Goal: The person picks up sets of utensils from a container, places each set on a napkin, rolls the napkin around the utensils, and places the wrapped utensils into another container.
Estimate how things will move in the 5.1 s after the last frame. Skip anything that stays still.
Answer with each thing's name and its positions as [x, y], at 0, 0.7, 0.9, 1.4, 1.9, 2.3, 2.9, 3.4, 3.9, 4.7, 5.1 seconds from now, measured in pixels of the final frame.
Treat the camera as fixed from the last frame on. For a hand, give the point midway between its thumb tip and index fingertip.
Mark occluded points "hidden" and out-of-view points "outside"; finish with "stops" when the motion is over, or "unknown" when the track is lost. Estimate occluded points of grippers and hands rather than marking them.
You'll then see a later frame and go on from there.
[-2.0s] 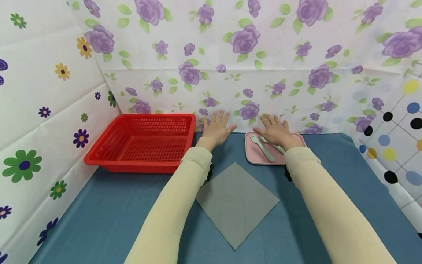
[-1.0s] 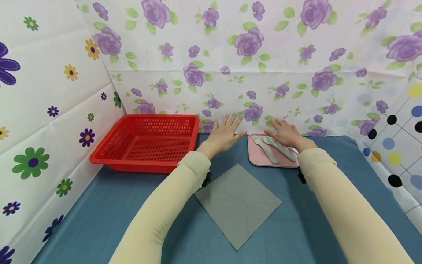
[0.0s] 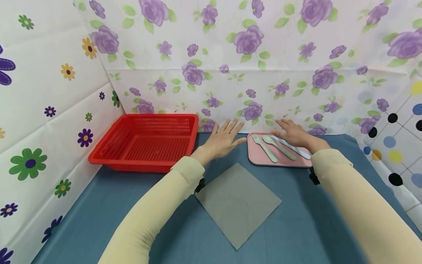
left hand: [242, 131] [240, 138] [241, 141] [242, 150] [236, 163] [232, 175] [225, 186] [220, 194] [218, 200] stops
right hand: [270, 126] [274, 127] [277, 127] [282, 130] [286, 131] [287, 132] [288, 134] [288, 138] [289, 140] [289, 144] [288, 147]

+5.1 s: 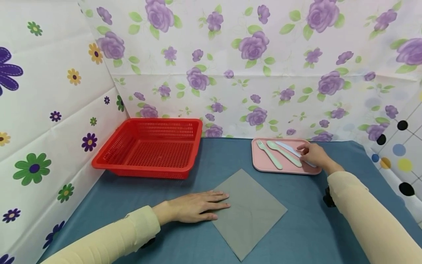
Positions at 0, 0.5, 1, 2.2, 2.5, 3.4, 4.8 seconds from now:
light blue plastic knife: [297, 154] [298, 155] [298, 154] [301, 150] [300, 148] [296, 148] [289, 150]
right hand: [294, 153] [294, 154] [294, 154] [298, 150] [296, 148] [291, 148] [285, 150]

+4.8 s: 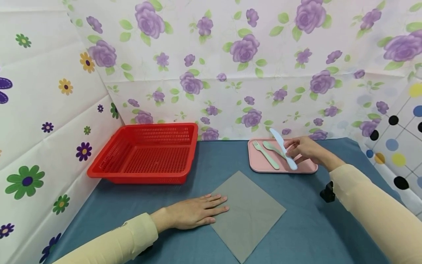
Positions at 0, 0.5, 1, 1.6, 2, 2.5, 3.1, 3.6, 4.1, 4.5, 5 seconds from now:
light blue plastic knife: [284, 150] [283, 151] [280, 153] [276, 153] [276, 152] [272, 154] [267, 157] [263, 159] [259, 162] [258, 163] [254, 164]
right hand: [281, 150] [279, 152] [276, 152] [272, 153] [272, 153] [268, 154] [264, 156] [259, 159] [256, 162] [255, 163] [251, 164]

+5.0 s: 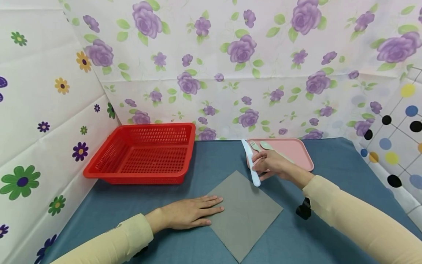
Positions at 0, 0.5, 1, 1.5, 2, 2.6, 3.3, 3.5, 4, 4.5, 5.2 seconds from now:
light blue plastic knife: [251, 164] [247, 167] [244, 170] [239, 175] [234, 180] [230, 185] stops
right hand: [248, 164] [245, 167] [242, 169] [236, 175] [231, 180] [227, 185] [226, 186] [226, 186] [226, 186] [227, 186] [233, 179]

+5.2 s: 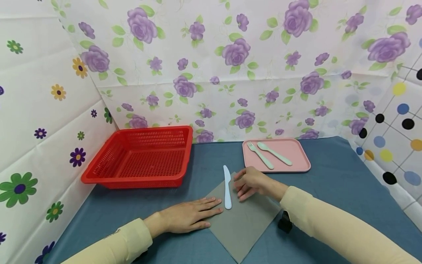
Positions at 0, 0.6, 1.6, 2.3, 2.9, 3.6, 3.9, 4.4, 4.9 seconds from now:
right hand: [230, 181] [240, 176] [259, 163] [266, 155] [268, 147] [268, 144] [267, 143] [267, 144] [264, 143]

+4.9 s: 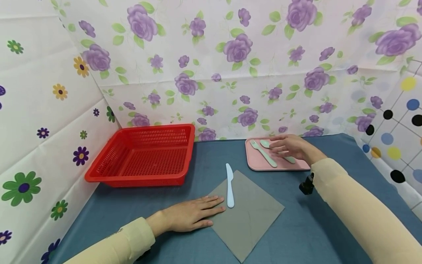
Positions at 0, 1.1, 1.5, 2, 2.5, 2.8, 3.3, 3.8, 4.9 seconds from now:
right hand: [267, 141] [262, 148] [259, 151] [260, 153] [260, 151] [260, 148] [262, 148] [260, 147] [256, 154]

